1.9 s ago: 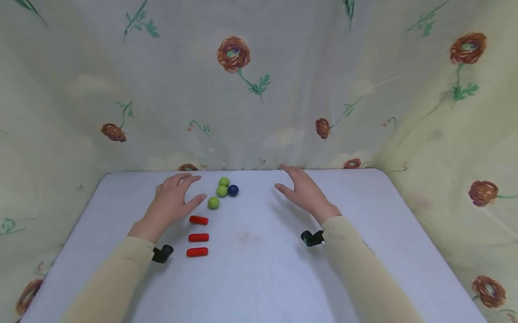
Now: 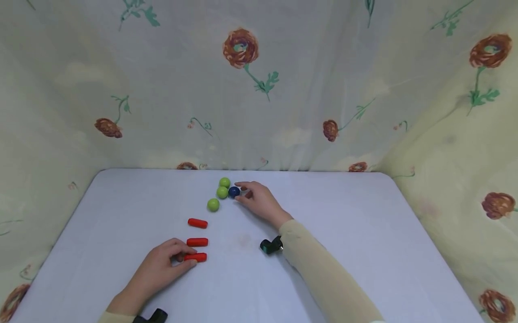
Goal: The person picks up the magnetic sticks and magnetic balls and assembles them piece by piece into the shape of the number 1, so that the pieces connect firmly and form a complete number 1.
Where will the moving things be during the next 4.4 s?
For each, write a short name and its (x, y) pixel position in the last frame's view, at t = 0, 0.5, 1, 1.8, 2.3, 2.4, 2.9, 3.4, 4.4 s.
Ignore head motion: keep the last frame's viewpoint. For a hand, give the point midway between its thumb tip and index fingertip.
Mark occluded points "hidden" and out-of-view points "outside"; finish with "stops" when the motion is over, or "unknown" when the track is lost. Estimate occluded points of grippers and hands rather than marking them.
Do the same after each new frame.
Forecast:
dark blue magnetic ball: (234, 191) (233, 191) (243, 191) (267, 206) (268, 208) stops
red magnetic stick: (196, 257) (196, 257) (196, 257) (196, 257) (196, 257) (196, 257) (196, 255) (195, 256) (231, 247)
left hand: (206, 252) (206, 252) (206, 252) (206, 252) (206, 251) (206, 251) (206, 251) (206, 251) (240, 244)
right hand: (242, 189) (238, 190) (249, 190) (271, 204) (273, 205) stops

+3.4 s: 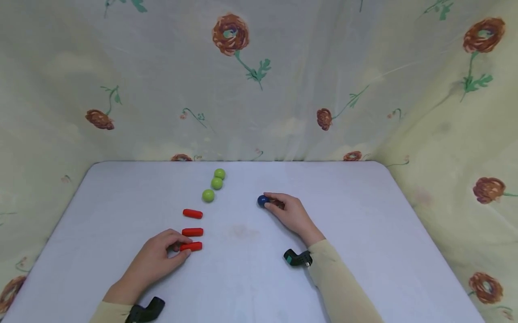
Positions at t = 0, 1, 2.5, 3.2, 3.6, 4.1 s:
red magnetic stick: (191, 247) (226, 237) (249, 218) stops
left hand: (201, 242) (235, 235) (256, 216) stops

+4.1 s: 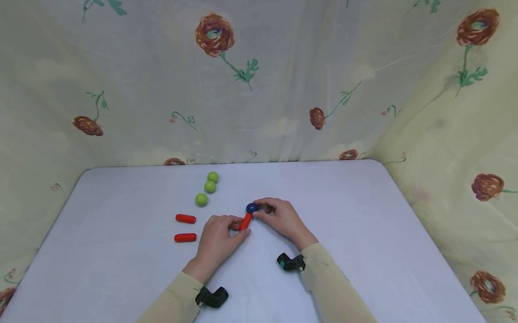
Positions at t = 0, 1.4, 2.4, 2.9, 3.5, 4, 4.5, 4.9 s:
green magnetic ball: (201, 199) (201, 199) (200, 199) (200, 199) (205, 207) (214, 219) (222, 227) (226, 231)
left hand: (252, 221) (207, 198) (210, 196) (211, 196) (215, 203) (225, 215) (232, 221) (235, 226)

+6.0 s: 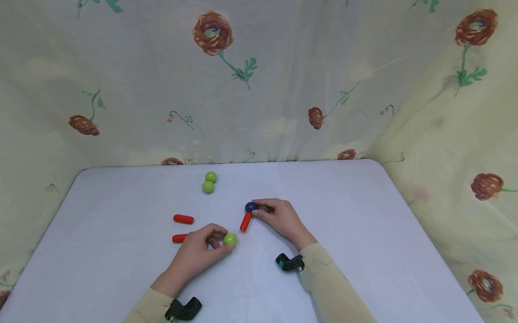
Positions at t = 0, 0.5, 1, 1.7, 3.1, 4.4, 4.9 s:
green magnetic ball: (230, 240) (233, 240) (237, 238) (239, 236) stops
left hand: (237, 236) (241, 236) (244, 234) (246, 233) (244, 231) (197, 232) (195, 232)

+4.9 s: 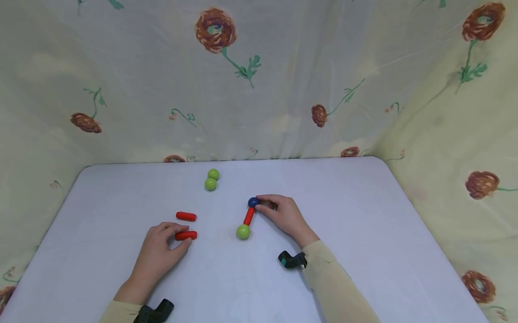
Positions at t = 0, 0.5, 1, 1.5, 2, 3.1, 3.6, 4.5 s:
red magnetic stick: (186, 235) (187, 236) (188, 237) (194, 239) (202, 242) (226, 244) (232, 241) (235, 240)
left hand: (198, 230) (200, 232) (201, 232) (207, 233) (214, 236) (237, 239) (242, 236) (244, 235)

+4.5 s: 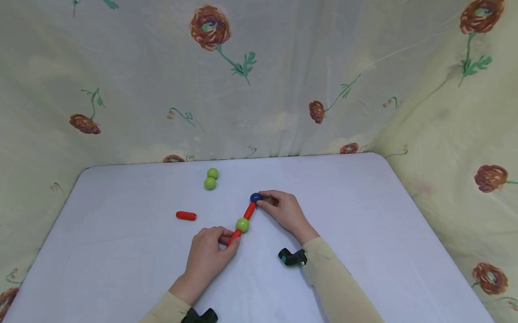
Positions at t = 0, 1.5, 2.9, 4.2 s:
left hand: (244, 233) (243, 233) (244, 233) (215, 201)
right hand: (264, 196) (254, 219) (250, 222) (250, 222)

